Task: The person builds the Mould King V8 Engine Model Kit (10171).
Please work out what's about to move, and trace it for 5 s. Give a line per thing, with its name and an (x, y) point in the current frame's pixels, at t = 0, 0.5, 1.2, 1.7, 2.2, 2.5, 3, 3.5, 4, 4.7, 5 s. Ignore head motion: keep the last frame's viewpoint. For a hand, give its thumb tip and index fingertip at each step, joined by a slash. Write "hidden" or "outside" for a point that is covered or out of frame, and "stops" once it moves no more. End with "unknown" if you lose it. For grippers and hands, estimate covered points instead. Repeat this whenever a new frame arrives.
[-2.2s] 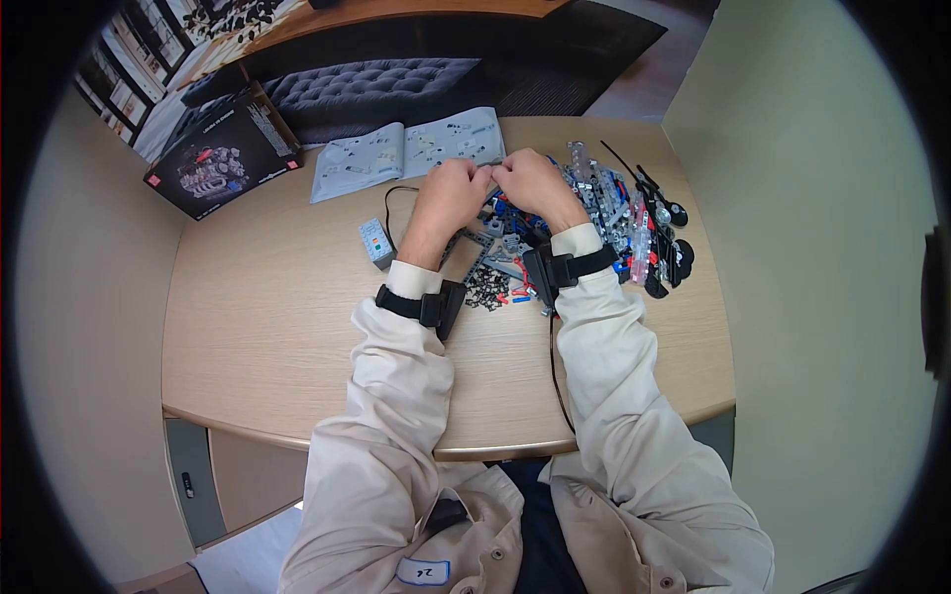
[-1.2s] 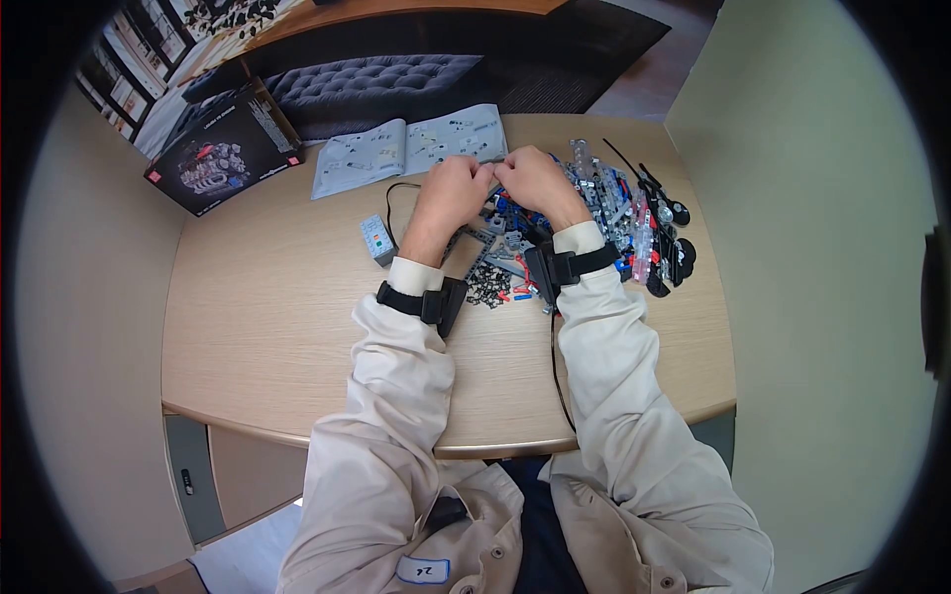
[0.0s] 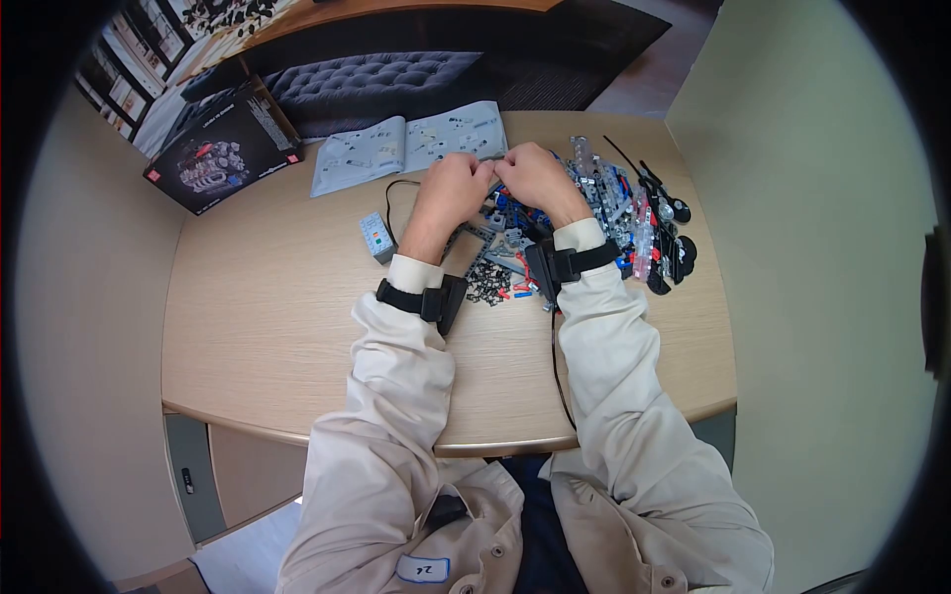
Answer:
instruction booklet: (404, 146) (404, 146) (404, 146) (404, 146) (404, 146) (412, 138) (447, 119) (440, 129) (408, 139) (408, 144) (411, 146)
right hand: (500, 160)/(511, 170) (499, 160)/(511, 169) (496, 163)/(505, 169) (491, 161)/(502, 173) (449, 171)/(463, 155) (452, 168)/(466, 160) (472, 161)/(479, 156) (501, 146)/(508, 150) (496, 151)/(502, 151) (522, 136)/(523, 141) (519, 133)/(521, 142)

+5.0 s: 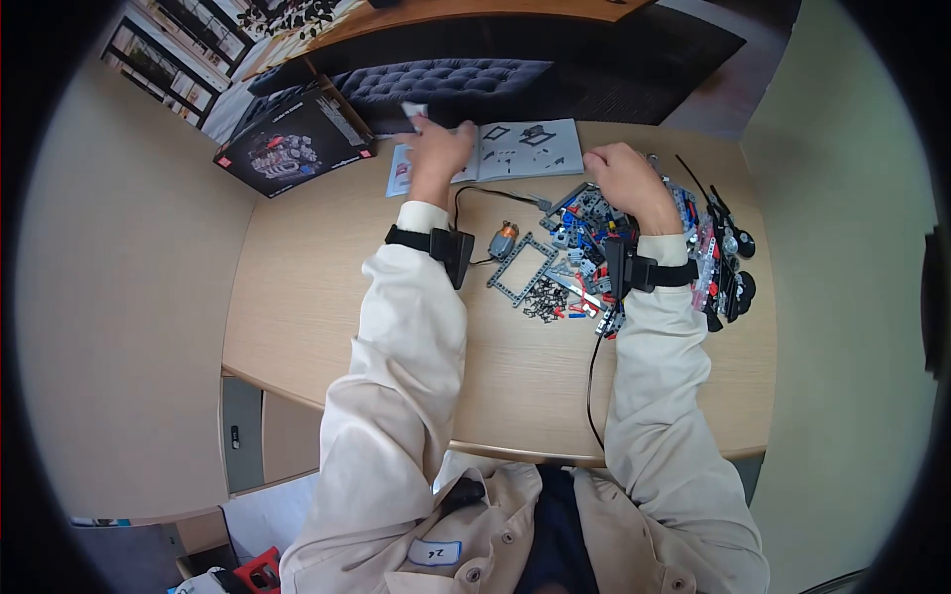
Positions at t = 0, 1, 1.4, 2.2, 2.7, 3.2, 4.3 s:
grey battery box: (443, 245) (443, 245) (442, 244) (404, 247) stops
grey and orange motor with cable: (504, 239) (504, 239) (504, 239) (503, 235) (479, 232) (455, 230) (455, 230)
grey rectangular frame piece: (522, 269) (522, 269) (522, 269) (522, 269) (522, 269) (528, 264) (489, 269)
left hand: (470, 120)/(426, 118) (450, 209)/(436, 194) (457, 240)/(434, 211) (506, 234)/(487, 220) (487, 226)/(469, 212) (533, 271)/(509, 247) (487, 238)/(477, 240)
right hand: (587, 154)/(590, 161) (557, 177)/(573, 191) (557, 215)/(567, 217) (566, 229)/(573, 219) (584, 218)/(589, 207) (610, 210)/(613, 199) (602, 260)/(592, 236)

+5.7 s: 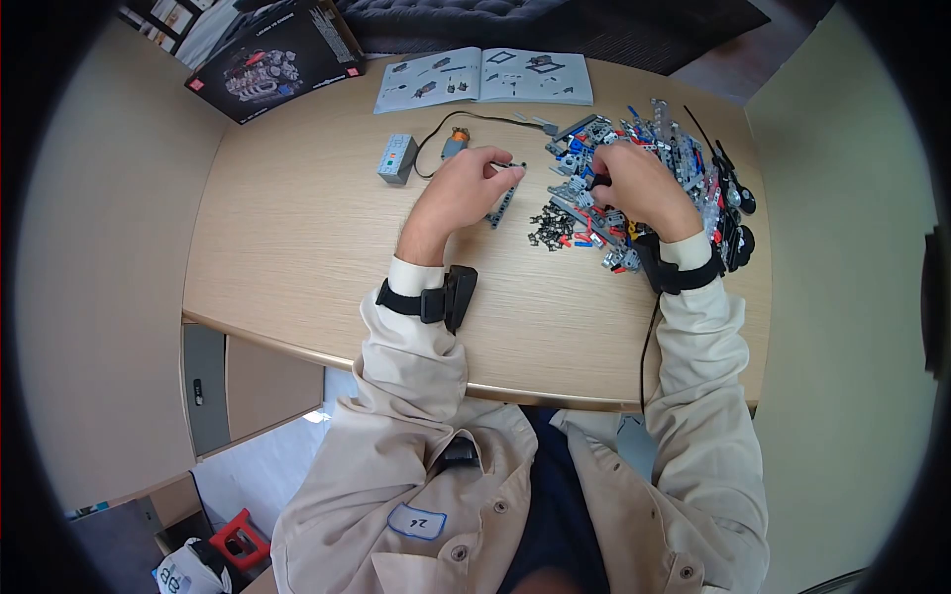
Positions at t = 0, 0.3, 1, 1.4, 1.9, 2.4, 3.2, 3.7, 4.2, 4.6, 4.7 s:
small black connector block: (600, 181) (565, 175) (520, 160) (519, 158) (521, 160) (527, 161) (529, 163) (530, 167) (535, 204) stops
left hand: (520, 169)/(505, 159) (549, 167)/(547, 166) (521, 154)/(526, 145) (522, 162)/(527, 142) (522, 164)/(529, 144) (527, 166)/(530, 143) (531, 160)/(533, 148) (528, 160)/(531, 150) (479, 146)/(470, 139) (467, 145)/(443, 135) (465, 149)/(441, 138)
right hand: (604, 186)/(604, 170) (570, 181)/(570, 160) (585, 222)/(584, 218) (579, 229)/(580, 223) (567, 229)/(569, 225) (606, 184)/(613, 189) (587, 149)/(601, 156) (586, 152)/(597, 158) (598, 162)/(602, 164) (617, 158)/(619, 155) (621, 158)/(623, 155)

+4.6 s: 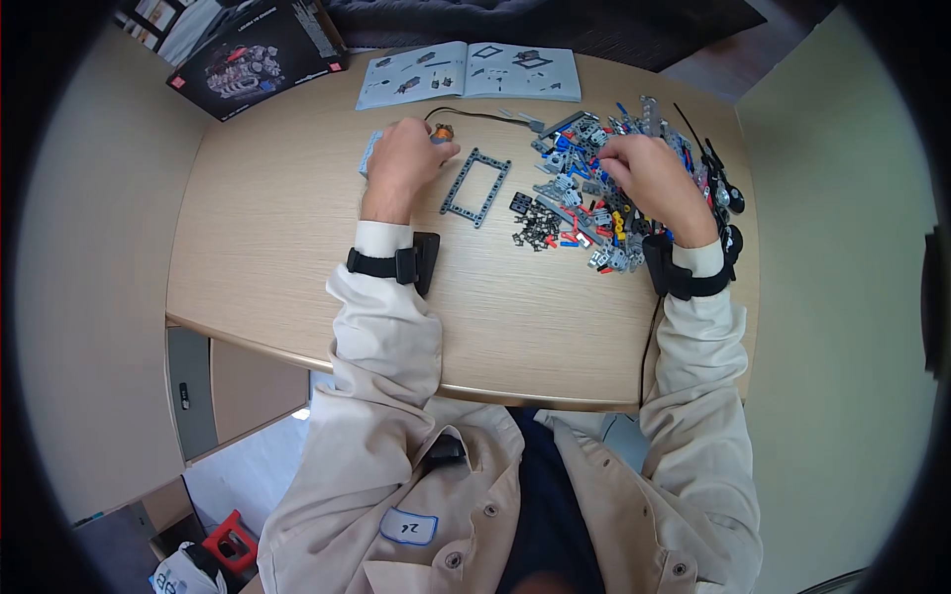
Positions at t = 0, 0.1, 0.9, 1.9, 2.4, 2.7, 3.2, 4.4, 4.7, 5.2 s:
grey and orange motor with cable: (440, 137) (441, 138) (486, 146) (501, 162) (499, 162) (501, 163) (506, 176) (433, 168) (418, 167) (418, 167)
small black connector block: (520, 202) (520, 202) (520, 202) (520, 202) (520, 202) (520, 202) (520, 202) (520, 202) (520, 202) (503, 223)
thin grey axle: hidden hidden hidden (539, 157) (536, 154) (536, 155) (538, 164) (448, 139) stops
left hand: (451, 143)/(427, 132) (448, 146)/(424, 135) (493, 157)/(484, 134) (504, 182)/(512, 145) (503, 181)/(510, 145) (501, 182)/(508, 148) (504, 189)/(516, 158) (458, 144)/(444, 126) (501, 166)/(495, 155) (491, 155)/(494, 148)
right hand: (605, 157)/(607, 154) (609, 157)/(611, 153) (600, 163)/(599, 154) (550, 147)/(548, 142) (545, 139)/(539, 140) (545, 139)/(541, 144) (542, 149)/(538, 153) (526, 199)/(533, 194) (537, 179)/(543, 176) (513, 214)/(517, 211)

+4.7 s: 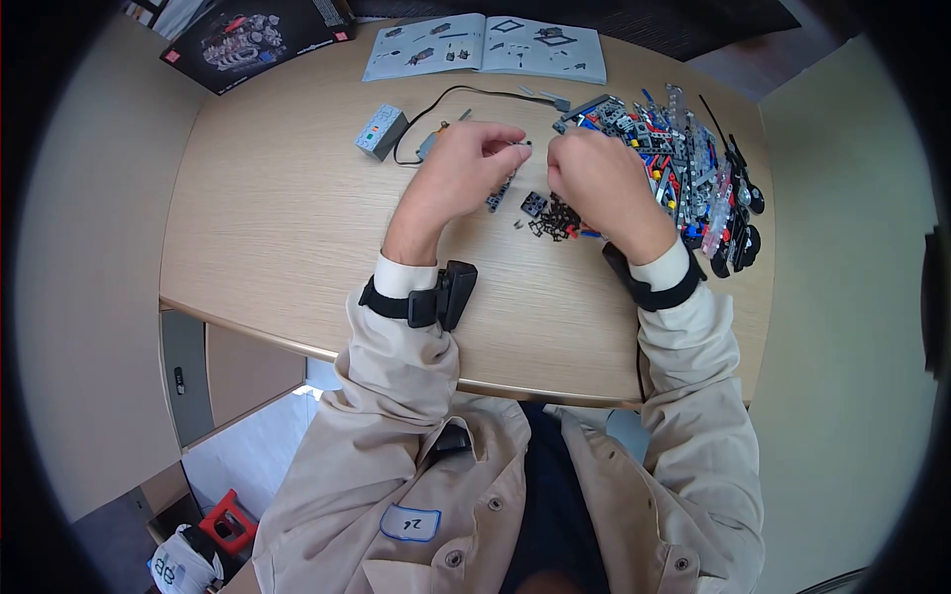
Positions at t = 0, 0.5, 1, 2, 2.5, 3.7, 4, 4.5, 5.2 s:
small black connector block: (533, 203) (522, 210) (547, 155) (537, 148) (536, 147) (535, 146) (537, 147) (541, 150) (560, 162)
small red pin: hidden hidden hidden hidden hidden hidden hidden (666, 170) (595, 158)
left hand: (525, 148)/(516, 135) (514, 135)/(515, 128) (539, 147)/(548, 133) (533, 145)/(539, 128) (533, 145)/(539, 127) (534, 145)/(541, 127) (534, 145)/(542, 129) (537, 149)/(544, 130) (555, 158)/(559, 143)
right hand: (561, 164)/(567, 162) (534, 201)/(537, 197) (571, 156)/(571, 133) (648, 177)/(645, 166) (654, 201)/(649, 196) (680, 163)/(669, 152) (684, 164)/(677, 154) (677, 165)/(678, 163) (608, 167)/(604, 155)

